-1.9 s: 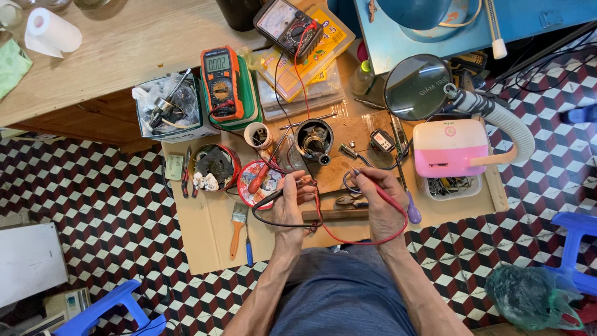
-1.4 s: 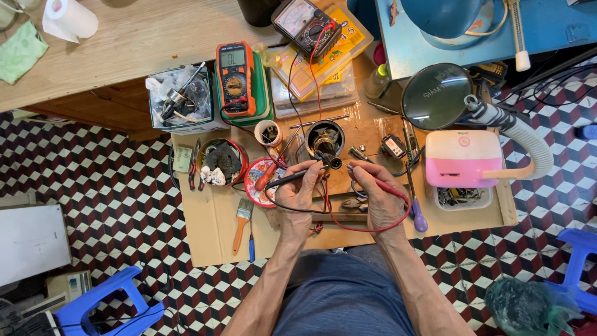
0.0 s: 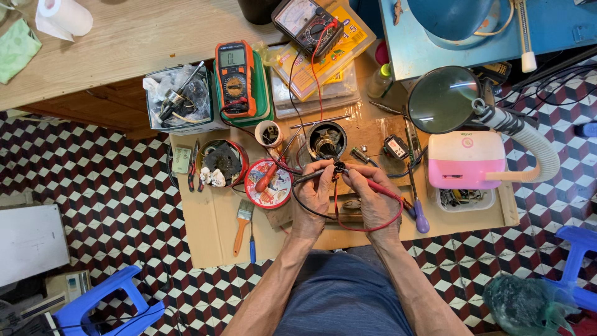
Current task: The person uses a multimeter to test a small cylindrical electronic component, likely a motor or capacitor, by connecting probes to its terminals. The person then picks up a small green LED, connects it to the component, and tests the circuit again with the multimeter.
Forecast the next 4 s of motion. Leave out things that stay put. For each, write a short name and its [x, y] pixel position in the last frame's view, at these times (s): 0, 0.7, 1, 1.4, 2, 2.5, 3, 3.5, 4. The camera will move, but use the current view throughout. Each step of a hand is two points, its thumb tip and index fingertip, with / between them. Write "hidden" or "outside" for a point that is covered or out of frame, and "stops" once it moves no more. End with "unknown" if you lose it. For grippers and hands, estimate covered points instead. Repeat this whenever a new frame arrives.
black multimeter probe: [311, 176] [311, 176] [312, 177] [314, 180] [321, 177] [321, 177] [313, 188] [286, 209] [304, 206]
red multimeter probe: [377, 186] [376, 185] [377, 185] [379, 188] [379, 186] [379, 186] [381, 197] [340, 213] [310, 218]
dark cable with bare wire ends: [369, 193] [369, 193] [369, 193] [369, 193] [369, 193] [369, 193] [369, 193] [369, 193] [379, 171]
left hand: [330, 170]/[330, 164] [330, 171]/[330, 165] [329, 171]/[329, 165] [331, 173]/[330, 166] [334, 172]/[334, 167] [334, 173]/[334, 167] [331, 181]/[332, 174] [280, 206]/[285, 189] [300, 213]/[300, 200]
right hand: [356, 174]/[353, 167] [354, 174]/[351, 170] [354, 173]/[352, 170] [357, 176]/[354, 172] [359, 176]/[354, 171] [359, 176]/[355, 171] [359, 184]/[355, 180] [343, 220]/[334, 203] [369, 185]/[371, 181]

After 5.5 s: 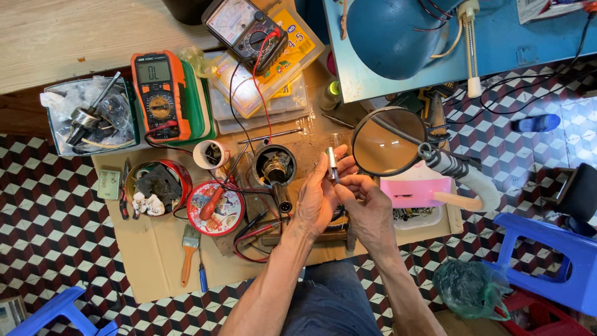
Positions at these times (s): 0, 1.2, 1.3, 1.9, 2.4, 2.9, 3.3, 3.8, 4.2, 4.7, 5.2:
black multimeter probe: [252, 224] [252, 224] [252, 224] [252, 224] [252, 224] [278, 245] [309, 270] [339, 247] [326, 212] [319, 200] [313, 205]
red multimeter probe: [262, 231] [262, 231] [262, 231] [262, 231] [262, 231] hidden hidden hidden [327, 213] [345, 227] [348, 216]
metal cylindrical plug with green tip: [332, 162] [327, 182] [326, 182] [325, 189] [259, 261] [221, 304] [278, 310] [322, 249] [311, 231] [302, 221] [306, 214]
dark cable with bare wire ends: hidden hidden hidden hidden [311, 236] [329, 210] stops
left hand: [319, 155]/[343, 148] [320, 178]/[337, 175] [320, 178]/[335, 177] [318, 189]/[333, 186] [264, 259]/[278, 249] [241, 293]/[252, 277] [296, 283]/[291, 266] [324, 235]/[320, 233] [316, 217]/[322, 217] [321, 220]/[323, 211] [323, 219]/[327, 218]
right hand: [340, 189]/[339, 183] [340, 190]/[336, 192] [340, 190]/[336, 193] [337, 202]/[337, 203] [313, 241]/[315, 238] [262, 243]/[256, 232] [308, 281]/[312, 275] [335, 251]/[333, 239] [328, 214]/[325, 215] [354, 150]/[353, 162] [348, 127]/[352, 125]

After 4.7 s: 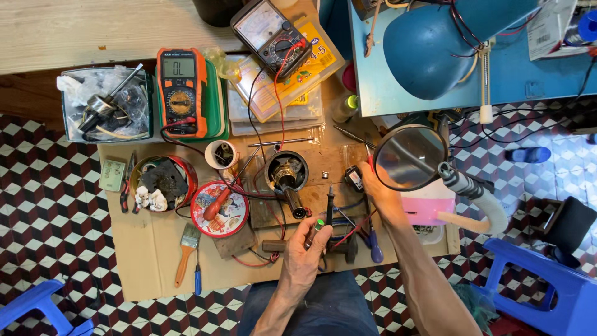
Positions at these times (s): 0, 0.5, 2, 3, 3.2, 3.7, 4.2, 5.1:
black multimeter probe: [329, 210] [324, 216] [347, 222] [351, 217] [352, 216] [346, 216] [347, 210] [351, 207]
red multimeter probe: [343, 238] [345, 227] [345, 227] [359, 193] [348, 182] [374, 195] [380, 209] [375, 221]
metal cylindrical plug with green tip: [314, 231] [319, 232] [335, 225] [326, 221] [325, 216] hidden hidden [316, 206]
dark cable with bare wire ends: [347, 217] [347, 217] [359, 220] [355, 203] [353, 205] [365, 206] [369, 209] [365, 216]
left hand: [328, 230]/[329, 222] [331, 229]/[333, 229] [357, 221]/[351, 208] [340, 214]/[339, 209] [339, 209]/[337, 203] [323, 199]/[321, 194] [320, 193]/[321, 177] [331, 201]/[326, 202]
right hand: [361, 162]/[358, 174] [352, 139]/[356, 138] [385, 225]/[370, 214] [364, 199]/[351, 192] [366, 194]/[352, 191] [384, 190]/[369, 186] [385, 198]/[368, 191] [378, 198]/[364, 201]

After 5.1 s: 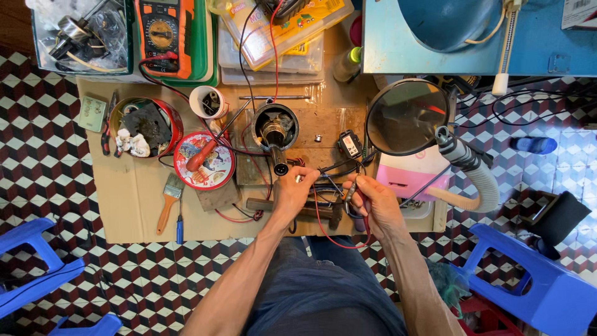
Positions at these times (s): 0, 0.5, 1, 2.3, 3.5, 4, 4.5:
black multimeter probe: [331, 182] [349, 188] [362, 189] [343, 202] [344, 183] [341, 187] [339, 190]
red multimeter probe: [361, 203] [364, 207] [370, 201] [342, 208] [338, 185] [337, 189] [338, 194]
metal cylindrical plug with green tip: [298, 178] [305, 194] [311, 191] [305, 198] [307, 187] [302, 188] [303, 191]
dark cable with bare wire ends: [350, 196] [351, 200] [358, 201] [351, 219] hidden hidden hidden
left hand: [315, 175]/[310, 176] [327, 190]/[324, 189] [317, 203]/[311, 185] [311, 201]/[313, 192] [313, 191]/[308, 180] stops
right hand: [362, 177]/[348, 179] [363, 180]/[347, 177] [366, 178]/[353, 186] [341, 201]/[332, 203] [338, 181]/[331, 179] [335, 182]/[328, 183] [335, 184]/[330, 186]

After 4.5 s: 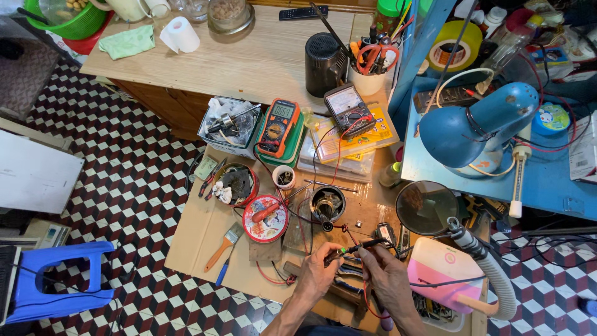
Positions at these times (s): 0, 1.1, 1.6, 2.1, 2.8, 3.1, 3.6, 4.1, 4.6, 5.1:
black multimeter probe: [366, 245] [368, 242] [362, 246] [370, 246] [368, 238] [368, 239] [358, 242] [341, 234] [349, 232] [348, 239]
metal cylindrical plug with green tip: [336, 255] [339, 251] [335, 255] [334, 256] [332, 250] [331, 251] [315, 239] hidden hidden hidden
left hand: [341, 259]/[339, 249] [347, 255]/[343, 247] [342, 258]/[338, 248] [342, 259]/[339, 252] [340, 253]/[334, 245] [339, 255]/[333, 246] [319, 238]/[312, 229] [272, 132]/[265, 139] [276, 133]/[271, 138] [273, 137]/[269, 134]
right hand: [363, 254]/[358, 257] [364, 251]/[359, 253] [356, 255]/[355, 256] [362, 254]/[358, 251] [363, 248]/[359, 246] [363, 248]/[358, 244] [355, 251]/[351, 252] [334, 242]/[333, 236] [343, 239]/[345, 229] [343, 247]/[342, 238]

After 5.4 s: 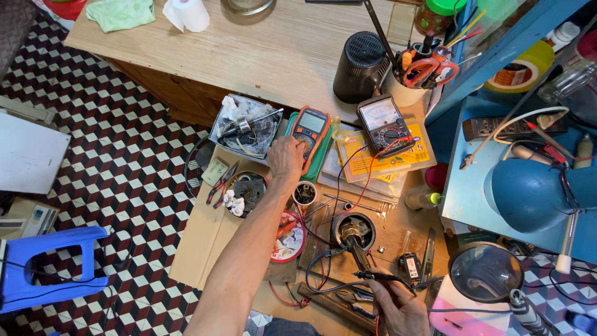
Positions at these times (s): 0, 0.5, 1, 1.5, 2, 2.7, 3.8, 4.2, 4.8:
black multimeter probe: [381, 276] [380, 274] [380, 275] [386, 283] [388, 282] [387, 290] [417, 296] [413, 303] [402, 303]
red multimeter probe: hidden hidden hidden hidden hidden hidden [394, 306] [393, 315] [391, 322]
metal cylindrical plug with green tip: hidden hidden hidden hidden hidden hidden [335, 260] [351, 284] [359, 292]
dark cable with bare wire ends: hidden hidden hidden hidden hidden hidden [402, 315] [400, 329] hidden
left hand: [304, 145]/[296, 147] [300, 140]/[301, 151] [288, 153]/[285, 154] [309, 149]/[302, 139] [309, 147]/[300, 142] [261, 178]/[254, 171] [336, 262]/[334, 254] [351, 293]/[351, 276] [362, 298]/[360, 285]
right hand: [376, 286]/[373, 273] [375, 284]/[372, 271] [378, 287]/[375, 272] [382, 291]/[381, 277] [385, 291]/[386, 277] [382, 294]/[382, 280] [409, 303]/[398, 296] [404, 310]/[398, 296] [395, 314]/[386, 299]

